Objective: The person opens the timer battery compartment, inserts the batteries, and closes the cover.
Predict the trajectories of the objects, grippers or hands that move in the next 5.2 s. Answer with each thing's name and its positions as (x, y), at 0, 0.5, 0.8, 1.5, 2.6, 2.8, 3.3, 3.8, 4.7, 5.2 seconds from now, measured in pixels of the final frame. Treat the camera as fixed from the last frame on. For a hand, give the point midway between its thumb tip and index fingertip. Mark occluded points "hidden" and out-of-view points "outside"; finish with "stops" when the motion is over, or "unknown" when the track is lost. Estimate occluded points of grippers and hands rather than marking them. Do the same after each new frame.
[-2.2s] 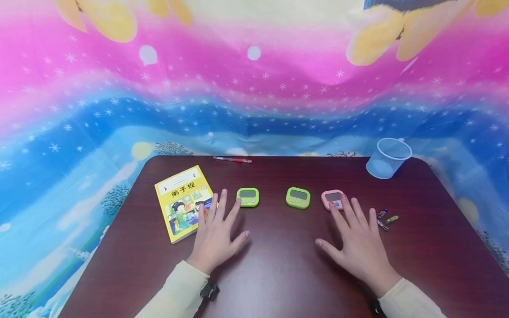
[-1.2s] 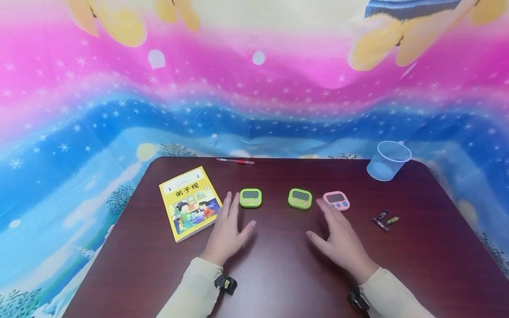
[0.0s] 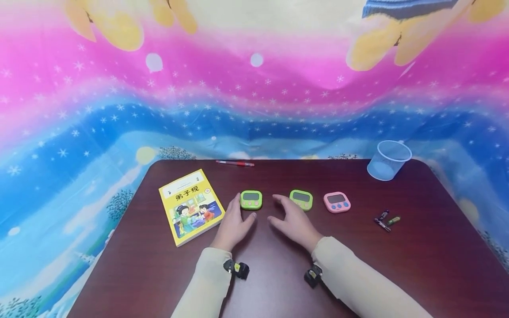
green digital timer: (251, 200) (252, 199) (252, 199) (256, 203) (283, 224) (286, 229) (291, 232) stops
left hand: (249, 204) (248, 201) (249, 200) (253, 205) (280, 225) (284, 230) (289, 233) (297, 243) (298, 243) (299, 236)
right hand: (274, 207) (263, 200) (260, 201) (265, 205) (293, 228) (298, 232) (303, 234) (299, 237) (297, 241) (296, 241)

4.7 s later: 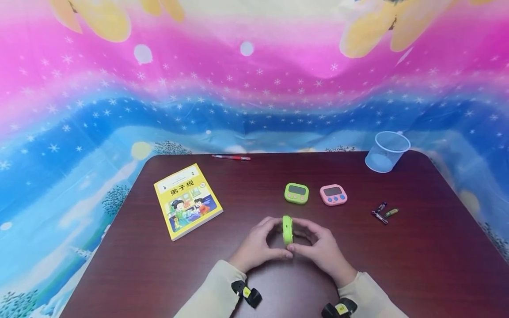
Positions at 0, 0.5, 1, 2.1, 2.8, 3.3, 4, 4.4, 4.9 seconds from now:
green digital timer: (287, 230) (286, 229) (285, 229) (288, 225) (294, 240) (296, 240) (289, 220) (289, 219) (296, 222)
green battery cover: hidden hidden hidden (289, 234) (302, 247) (305, 247) (299, 222) (298, 220) (306, 221)
left hand: (292, 237) (292, 230) (291, 230) (285, 229) (292, 239) (297, 242) (288, 222) (289, 222) (290, 226)
right hand: (292, 235) (290, 235) (289, 236) (297, 226) (304, 235) (306, 235) (301, 220) (298, 221) (306, 221)

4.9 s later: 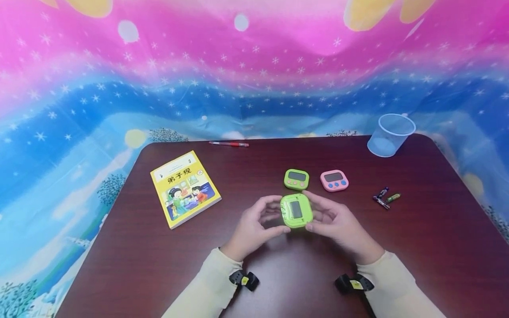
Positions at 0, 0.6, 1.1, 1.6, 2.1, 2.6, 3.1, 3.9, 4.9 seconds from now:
green digital timer: (296, 211) (301, 229) (298, 225) (292, 213) (291, 212) (297, 221) (298, 225) (295, 224) (292, 223)
green battery cover: (306, 209) (306, 218) (300, 214) (291, 203) (290, 202) (298, 210) (298, 213) (297, 212) (305, 202)
left hand: (290, 216) (295, 226) (297, 225) (290, 212) (288, 207) (298, 216) (300, 220) (297, 219) (294, 217)
right hand: (306, 210) (312, 223) (310, 218) (302, 214) (300, 213) (302, 211) (301, 215) (301, 212) (316, 210)

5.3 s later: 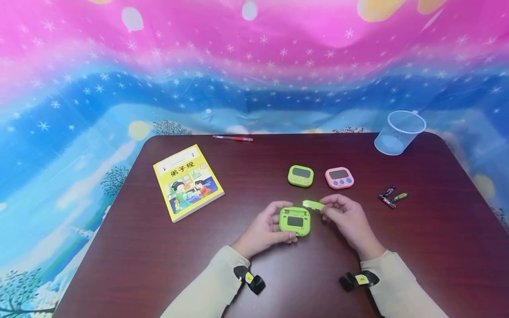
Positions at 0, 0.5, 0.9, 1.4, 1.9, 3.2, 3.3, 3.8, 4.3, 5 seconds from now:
green battery cover: (313, 205) (321, 207) (326, 206) stops
green and yellow battery: (400, 196) (400, 196) (400, 196) (400, 196) (400, 196) (400, 196) (401, 197) (406, 192) (407, 183) (393, 185)
right hand: (325, 206) (331, 208) (337, 207) (339, 208) (340, 204) (409, 197) (409, 198) (415, 194) (414, 186) (398, 188)

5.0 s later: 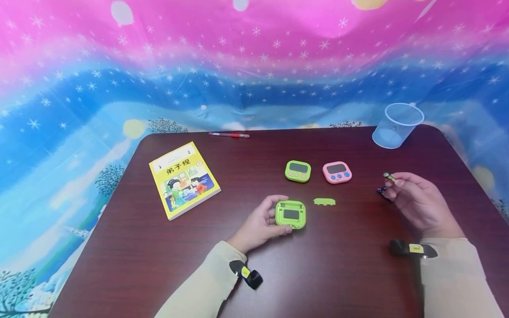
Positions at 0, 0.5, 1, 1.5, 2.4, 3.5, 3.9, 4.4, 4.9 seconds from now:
green and yellow battery: (391, 178) (360, 184) (309, 200) (295, 208) stops
right hand: (396, 181) (364, 186) (317, 200) (305, 211) (307, 210) (325, 195) (333, 197) (332, 204) (327, 203)

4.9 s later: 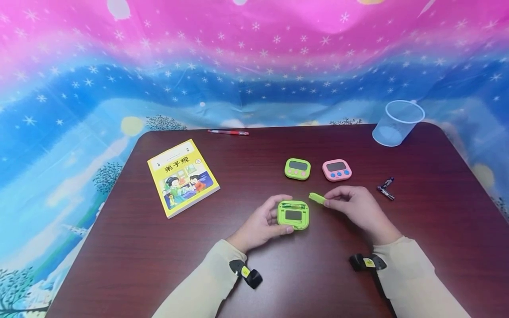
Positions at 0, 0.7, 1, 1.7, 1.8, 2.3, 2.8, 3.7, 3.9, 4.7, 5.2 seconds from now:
green battery cover: (318, 199) (304, 202) (301, 206) (294, 204) (292, 202) stops
left hand: (295, 215) (297, 216) (298, 219) (295, 213) (294, 210) (287, 202) (287, 203) (291, 209) stops
right hand: (327, 201) (315, 206) (311, 208) (301, 205) (298, 203) (294, 199) (294, 201) (299, 200) (310, 197) (312, 199) (303, 208)

